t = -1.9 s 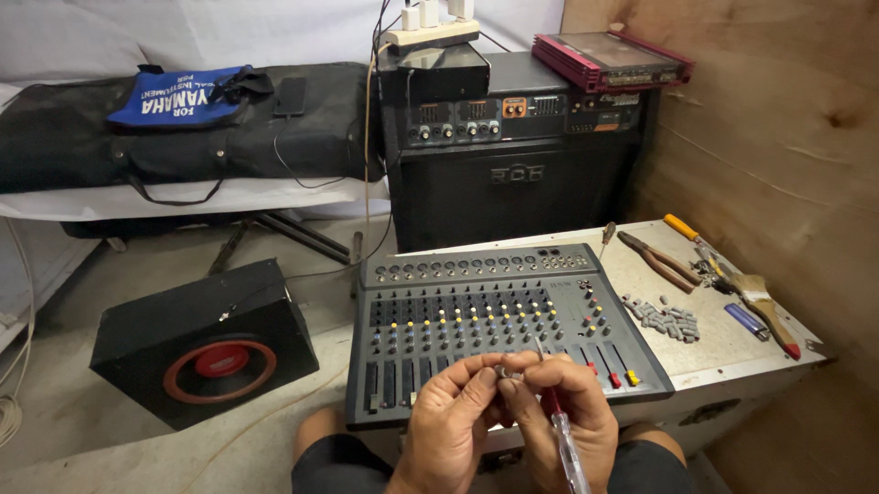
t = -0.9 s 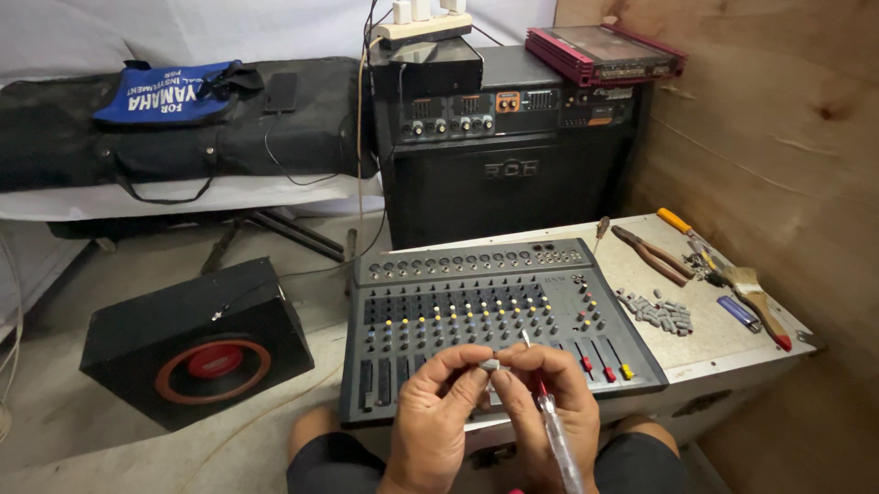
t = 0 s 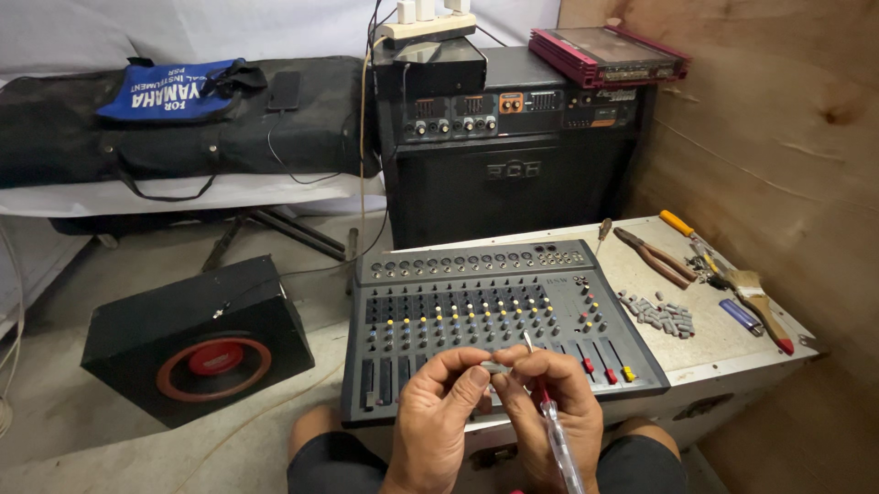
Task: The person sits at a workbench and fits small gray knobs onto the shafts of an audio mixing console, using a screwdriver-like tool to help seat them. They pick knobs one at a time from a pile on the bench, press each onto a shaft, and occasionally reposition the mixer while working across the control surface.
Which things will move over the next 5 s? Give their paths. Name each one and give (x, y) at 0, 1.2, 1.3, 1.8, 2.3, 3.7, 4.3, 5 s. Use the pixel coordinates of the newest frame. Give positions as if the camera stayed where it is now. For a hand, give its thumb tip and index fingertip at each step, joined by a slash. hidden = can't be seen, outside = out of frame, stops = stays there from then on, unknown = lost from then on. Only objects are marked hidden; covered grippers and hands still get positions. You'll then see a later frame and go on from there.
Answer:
clear-handled tester screwdriver with red cap: (554, 419) (553, 419) (553, 419) (556, 417) (552, 419) (597, 380) (584, 408) (487, 386)
small gray knob with white top: (493, 366) (490, 364) (490, 362) (492, 361) (489, 362) (457, 366) (474, 365) hidden
left hand: (481, 374)/(486, 362) (479, 370)/(485, 354) (479, 369)/(486, 354) (483, 371)/(490, 356) (480, 369)/(488, 356) (448, 367)/(451, 358) (472, 366)/(471, 362) (405, 336)/(405, 331)
right hand: (504, 385)/(522, 367) (503, 380)/(522, 365) (503, 379)/(521, 365) (506, 376)/(523, 363) (504, 378)/(519, 365) (569, 352)/(566, 337) (567, 385)/(563, 386) (467, 367)/(468, 366)

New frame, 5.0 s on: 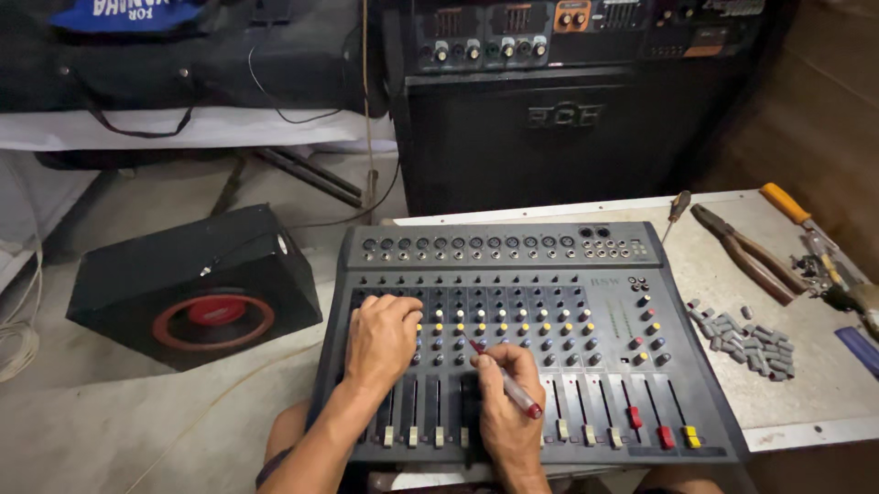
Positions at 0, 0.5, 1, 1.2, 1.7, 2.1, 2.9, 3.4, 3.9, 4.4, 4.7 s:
left hand: (416, 313)/(416, 307) (420, 316)/(423, 308) (417, 317)/(429, 309) (418, 315)/(427, 305) (421, 312)/(422, 310) (418, 308)/(423, 306) (423, 307)/(422, 308) (420, 308)/(422, 307) (422, 307)/(422, 308) (444, 313)/(444, 306) (445, 312)/(445, 309)
right hand: (485, 361)/(486, 357) (474, 365)/(475, 353) (471, 366)/(468, 344) stops

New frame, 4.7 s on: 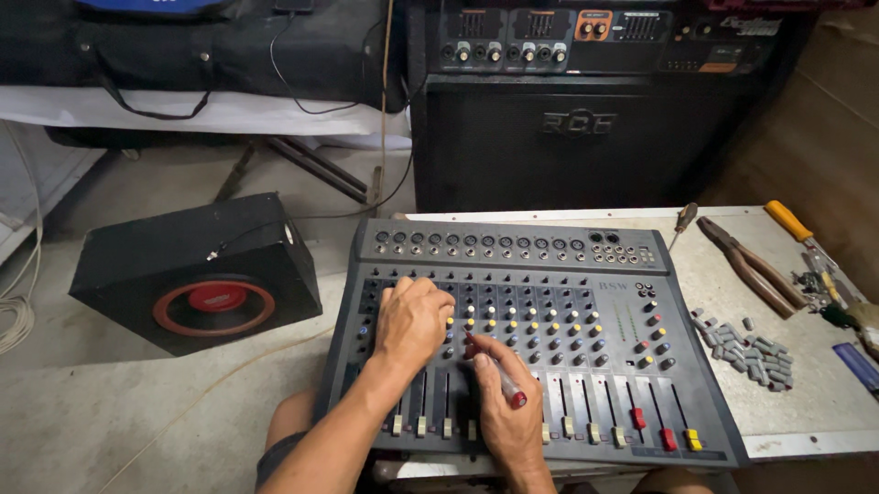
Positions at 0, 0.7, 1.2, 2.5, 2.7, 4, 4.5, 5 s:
clear-handled tester screwdriver with red cap: (500, 375) (501, 374) (502, 373) (541, 393) (616, 412) (710, 434) stops
left hand: (450, 309)/(450, 306) (426, 322)/(427, 315) (413, 317)/(423, 297) (501, 361)/(508, 326) (548, 370)/(556, 339) (678, 358)/(677, 357) (676, 358)/(675, 356) (691, 368)/(698, 363)
right hand: (480, 357)/(476, 341) (482, 355)/(476, 340) (484, 354)/(478, 338) (527, 379)/(530, 359) (601, 382)/(602, 361) (707, 413)/(713, 402) (708, 415)/(713, 404) (706, 406)/(716, 398)

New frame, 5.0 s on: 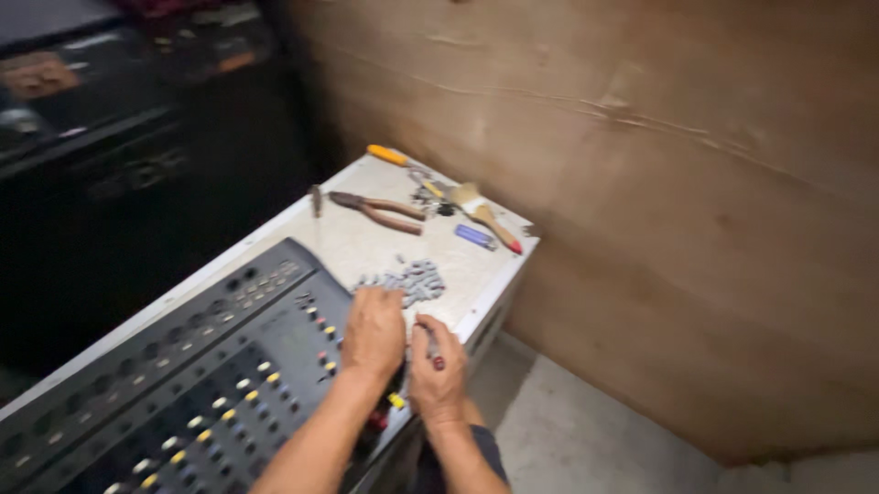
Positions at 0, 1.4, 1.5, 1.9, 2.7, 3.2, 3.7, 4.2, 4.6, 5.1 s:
clear-handled tester screwdriver with red cap: (431, 346) outside outside outside outside outside outside outside outside outside
left hand: (396, 309)/(398, 301) outside outside outside outside outside stops
right hand: (417, 331)/(420, 318) outside outside outside outside outside outside outside outside outside

